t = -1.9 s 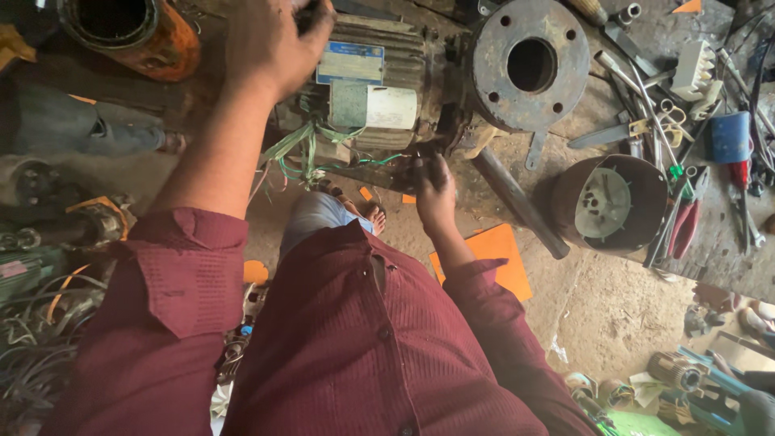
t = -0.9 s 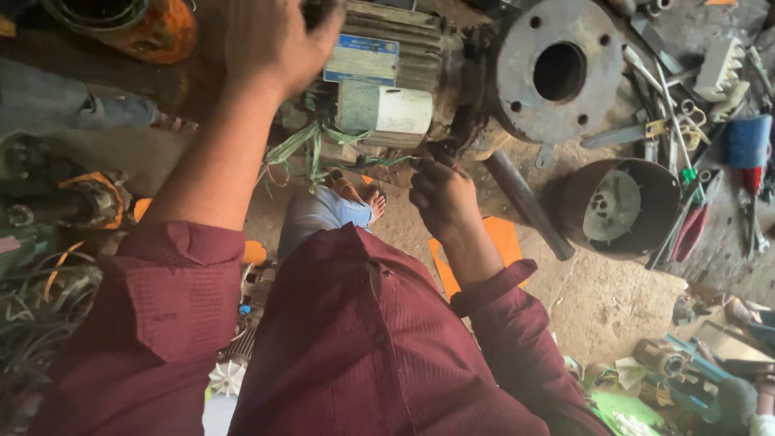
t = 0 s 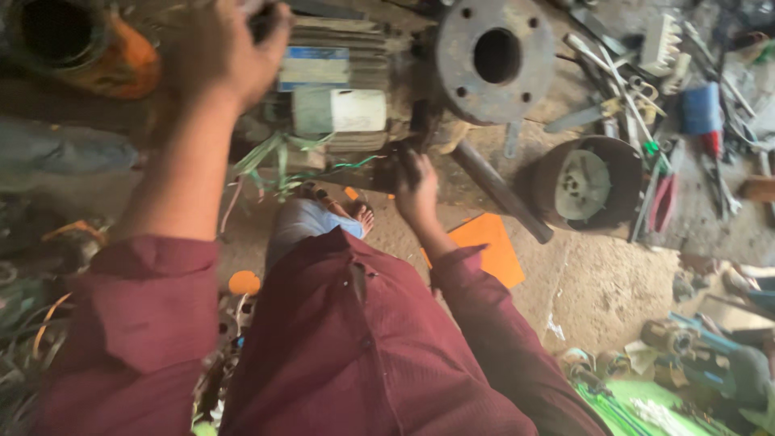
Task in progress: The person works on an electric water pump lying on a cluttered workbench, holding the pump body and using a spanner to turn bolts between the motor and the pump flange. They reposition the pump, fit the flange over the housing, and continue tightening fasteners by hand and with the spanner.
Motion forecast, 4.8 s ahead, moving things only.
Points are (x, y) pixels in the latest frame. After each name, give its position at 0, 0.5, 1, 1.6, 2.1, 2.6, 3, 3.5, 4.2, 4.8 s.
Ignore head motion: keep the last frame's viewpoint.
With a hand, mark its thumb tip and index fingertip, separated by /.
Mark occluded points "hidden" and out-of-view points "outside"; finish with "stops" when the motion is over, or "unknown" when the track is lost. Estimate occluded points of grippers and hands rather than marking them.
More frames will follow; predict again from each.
electric water pump with round flange: (387, 80) (369, 89) (389, 75) (391, 72) (387, 78) (388, 79) (393, 77) (396, 79) (401, 78) (394, 77)
small steel open-ended spanner: (400, 153) (376, 160) (395, 164) (397, 163) (396, 160) (391, 156) (392, 162) (400, 165) (406, 166) (398, 191)
left hand: (280, 9)/(253, 9) (265, 23)/(261, 28) (271, 9)/(270, 17) (281, 7)/(273, 7) (277, 8)/(266, 12) (277, 8)/(266, 8) (280, 8)/(270, 11) (284, 10)/(273, 17) (290, 20)/(278, 18) (293, 13)/(277, 6)
right hand: (398, 164)/(397, 153) (383, 159)/(382, 156) (394, 159)/(393, 158) (398, 163)/(398, 162) (394, 158)/(389, 144) (390, 152)/(388, 147) (390, 162)/(394, 142) (397, 170)/(399, 147) (402, 174)/(403, 153) (397, 207)/(394, 207)

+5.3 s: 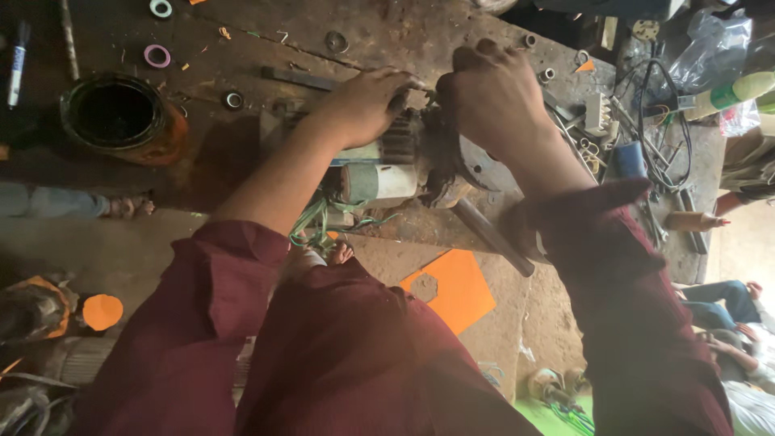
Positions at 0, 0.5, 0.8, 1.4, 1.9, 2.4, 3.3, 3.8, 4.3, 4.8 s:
electric water pump with round flange: (414, 151) (409, 158) (410, 155) (411, 158) (410, 161) (410, 150) (397, 153) (354, 123) (396, 158) (388, 151)
small steel open-ended spanner: (434, 94) (420, 96) (420, 102) (413, 111) (418, 111) (485, 74) (476, 259) (497, 261) (463, 242) (415, 200)
left hand: (403, 104)/(414, 79) (396, 117)/(401, 104) (386, 112)/(396, 111) (391, 124)/(394, 122) (394, 129)/(395, 131) (419, 147)/(407, 136) (420, 195)/(418, 177) (342, 186)/(336, 176) (418, 198)/(420, 183) (416, 190)/(415, 169)
right hand: (443, 98)/(448, 98) (437, 97)/(437, 96) (438, 115)/(444, 111) (437, 103)/(446, 103) (445, 103)/(446, 104) (475, 84)/(508, 86) (464, 262)/(473, 263) (479, 270)/(479, 260) (458, 246)/(449, 227) (406, 215)/(409, 186)

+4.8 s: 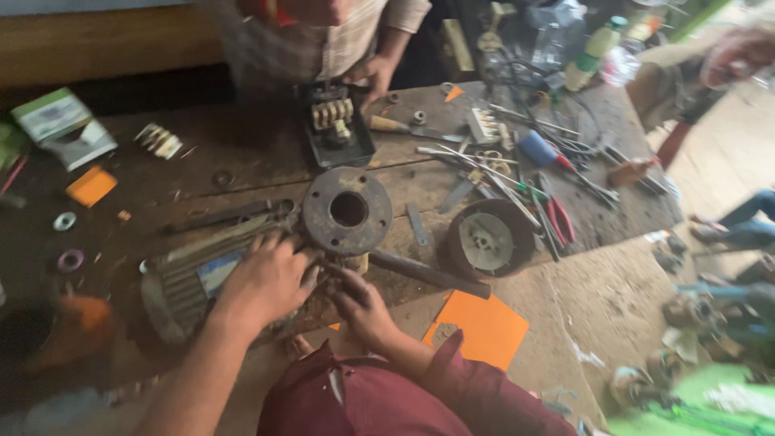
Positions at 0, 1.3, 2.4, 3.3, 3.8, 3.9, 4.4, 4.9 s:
electric water pump with round flange: (276, 252) (278, 254) (300, 233) (275, 249) (272, 251) (276, 245) (269, 254) (270, 254)
small steel open-ended spanner: (337, 279) (340, 283) (360, 295) (344, 286) (330, 264) (336, 269) (366, 295) (373, 296)
left hand: (316, 274)/(312, 255) (313, 281)/(310, 264) (304, 283)/(309, 250) (316, 277)/(309, 262) (303, 269)/(303, 260) (302, 261)/(305, 260) (316, 270)/(313, 257) (314, 274)/(309, 262)
right hand: (332, 296)/(326, 267) (336, 297)/(337, 275) (313, 294)/(316, 284) (330, 290)/(329, 272) (335, 282)/(334, 276) (337, 285)/(339, 281) (368, 305)/(363, 293) (387, 307)/(374, 293)

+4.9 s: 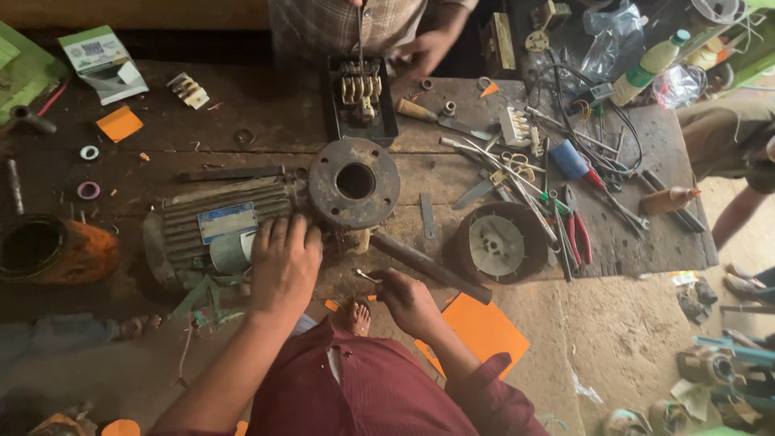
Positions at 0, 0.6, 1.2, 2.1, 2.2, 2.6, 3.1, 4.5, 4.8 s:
electric water pump with round flange: (276, 216) (277, 215) (280, 219) (291, 212) stops
small steel open-ended spanner: (373, 279) (383, 294) (408, 282) (342, 265) (334, 235) (350, 265) (335, 264) (359, 265) (336, 259)
left hand: (316, 243)/(313, 230) (317, 251)/(314, 231) (318, 253)/(309, 236) (312, 248)/(302, 241) (302, 233)/(297, 232) (316, 252)/(297, 240) (312, 250)/(297, 241) (305, 241)/(297, 235) (313, 250)/(298, 237)
right hand: (385, 292)/(374, 276) (388, 304)/(383, 290) (390, 284)/(390, 277) (341, 264)/(340, 259) (331, 242)/(330, 225) (348, 270)/(344, 263) (336, 267)/(329, 261) (341, 259)/(340, 255) (341, 273)/(330, 264)

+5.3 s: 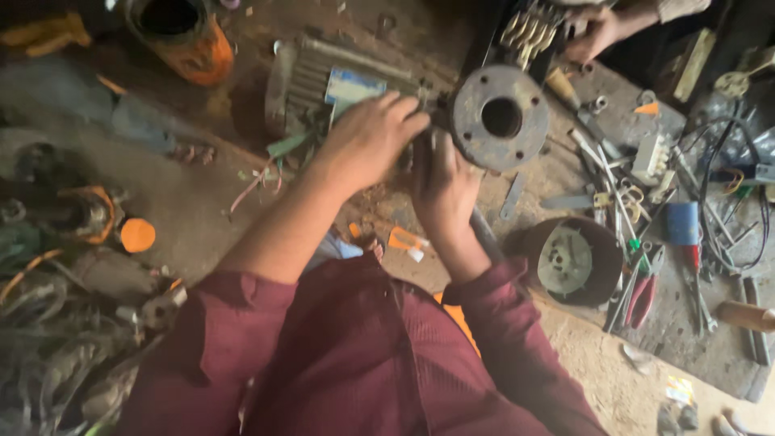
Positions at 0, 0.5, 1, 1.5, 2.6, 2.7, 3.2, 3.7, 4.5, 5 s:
small steel open-ended spanner: (434, 143) (414, 193) (437, 151) (414, 191) (432, 200) (432, 201) (418, 187) (421, 199) (443, 180) (421, 191)
left hand: (409, 154)/(416, 128) (409, 164)/(405, 142) (400, 151)/(406, 136) (409, 162)/(407, 138) (409, 155)/(413, 138) (409, 162)/(408, 145) (401, 151)/(406, 140) (405, 162)/(405, 140) (406, 141)/(408, 136) (408, 164)/(404, 141)
right hand: (426, 154)/(432, 144) (409, 204)/(408, 195) (427, 160)/(428, 145) (406, 198)/(409, 188) (419, 192)/(422, 177) (422, 191)/(422, 181) (406, 181)/(409, 167) (406, 202)/(409, 191) (426, 174)/(430, 150) (415, 186)/(417, 173)

